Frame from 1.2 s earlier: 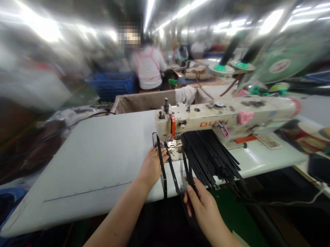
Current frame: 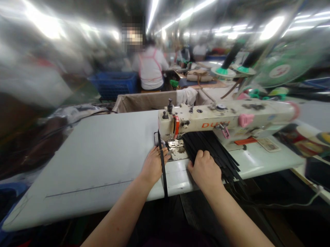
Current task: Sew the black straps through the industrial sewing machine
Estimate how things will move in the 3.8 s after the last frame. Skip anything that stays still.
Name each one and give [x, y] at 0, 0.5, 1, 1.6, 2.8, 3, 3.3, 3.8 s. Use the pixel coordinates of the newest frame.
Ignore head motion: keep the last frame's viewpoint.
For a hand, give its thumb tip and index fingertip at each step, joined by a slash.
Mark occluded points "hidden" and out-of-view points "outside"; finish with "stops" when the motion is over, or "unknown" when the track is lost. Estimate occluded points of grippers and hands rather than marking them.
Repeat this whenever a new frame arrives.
bundle of black straps: hidden hidden hidden hidden [203, 178] [201, 188] [198, 183] [203, 182]
left hand: [168, 155]/[171, 151] [168, 155]/[170, 150] [162, 151]/[166, 150] [161, 153]/[165, 148] [163, 159]/[170, 150] [161, 157]/[167, 149] [159, 154]/[164, 150] [155, 155]/[160, 151]
right hand: [193, 160]/[198, 157] [194, 159]/[197, 156] [194, 156]/[197, 156] [197, 152]/[199, 150] [194, 175]/[194, 176] [191, 180]/[189, 180] [192, 182]/[190, 187] [201, 184]/[192, 188]

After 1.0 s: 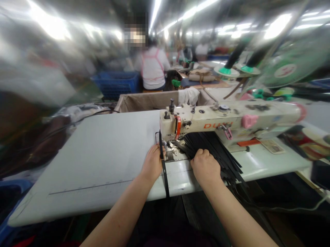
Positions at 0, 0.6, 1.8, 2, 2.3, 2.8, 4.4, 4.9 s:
bundle of black straps: hidden hidden [205, 179] [202, 189] [200, 185] [204, 183] [191, 182] [190, 180]
black strap: hidden hidden hidden hidden hidden [188, 173] [175, 167] [174, 166]
left hand: [164, 151]/[167, 150] [162, 153]/[167, 148] [165, 159]/[172, 150] [163, 157]/[169, 149] [160, 154]/[165, 150] [156, 155]/[162, 151] unknown
right hand: [196, 157]/[199, 157] [199, 153]/[201, 151] [196, 176]/[195, 177] [193, 181]/[191, 181] [193, 183]/[191, 189] [202, 185]/[193, 189] [179, 180]/[182, 182] [178, 179]/[181, 183]

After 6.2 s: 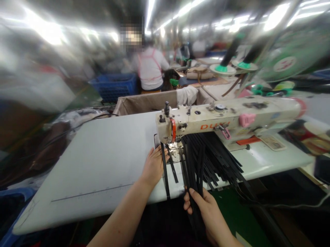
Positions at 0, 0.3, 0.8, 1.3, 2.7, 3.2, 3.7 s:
black strap: [173, 166] [171, 160] hidden hidden hidden hidden hidden
black strap: hidden hidden [181, 172] [180, 171] [174, 171] [174, 172] [172, 164]
left hand: [166, 156]/[169, 151] [167, 156]/[170, 151] [167, 156]/[170, 152] [168, 156]/[170, 151] [163, 138]/[165, 137] [166, 154]/[169, 152] [166, 156]/[170, 152]
right hand: [187, 185]/[187, 191] [185, 188]/[188, 193] [185, 189]/[187, 189] [185, 190]/[187, 191] [179, 187]/[182, 188] [182, 187]/[182, 187] [189, 191]/[186, 195]

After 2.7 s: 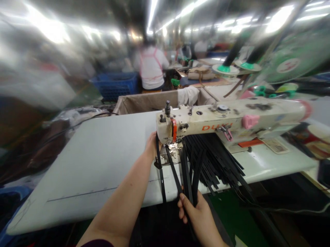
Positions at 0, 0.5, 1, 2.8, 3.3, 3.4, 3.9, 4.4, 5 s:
black strap: [174, 173] [174, 174] [172, 165] hidden hidden hidden hidden hidden hidden
black strap: hidden hidden hidden [175, 175] [173, 171] [173, 171] [173, 171] [174, 175] [171, 162]
left hand: [163, 138]/[165, 138] [166, 155]/[169, 153] [166, 157]/[170, 152] [163, 141]/[166, 137] [166, 136]/[167, 130] [166, 135]/[167, 129] [163, 135]/[164, 133] [167, 157]/[170, 153] [167, 157]/[170, 152]
right hand: [179, 190]/[181, 190] [182, 190]/[182, 189] [189, 194]/[186, 197] [180, 192]/[182, 192] [177, 186]/[181, 190] [176, 185]/[180, 189] [176, 185]/[181, 189] [184, 188]/[184, 194] [187, 195]/[188, 195]

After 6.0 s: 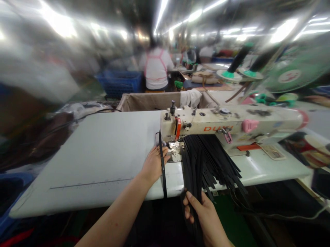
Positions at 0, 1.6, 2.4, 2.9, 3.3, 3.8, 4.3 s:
black strap: hidden [174, 170] [174, 171] [172, 171] [171, 162] hidden hidden
left hand: [168, 155]/[170, 151] [166, 137]/[168, 134] [165, 137]/[166, 137] [167, 157]/[171, 151] [167, 156]/[171, 151] [170, 159]/[171, 152] [170, 159]/[171, 151]
right hand: [186, 189]/[188, 195] [178, 189]/[183, 191] [178, 187]/[183, 191] [183, 190]/[182, 196] stops

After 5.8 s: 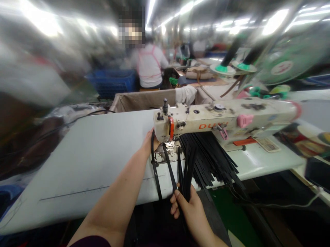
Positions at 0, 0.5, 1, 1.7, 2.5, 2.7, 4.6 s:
black strap: hidden hidden hidden hidden [179, 173] [179, 173] [170, 168]
right hand: [175, 186]/[179, 186] [174, 184]/[178, 185] [175, 184]/[178, 185] [183, 190]/[182, 193] [182, 190]/[182, 193] [182, 190]/[181, 193] [172, 183]/[175, 186]

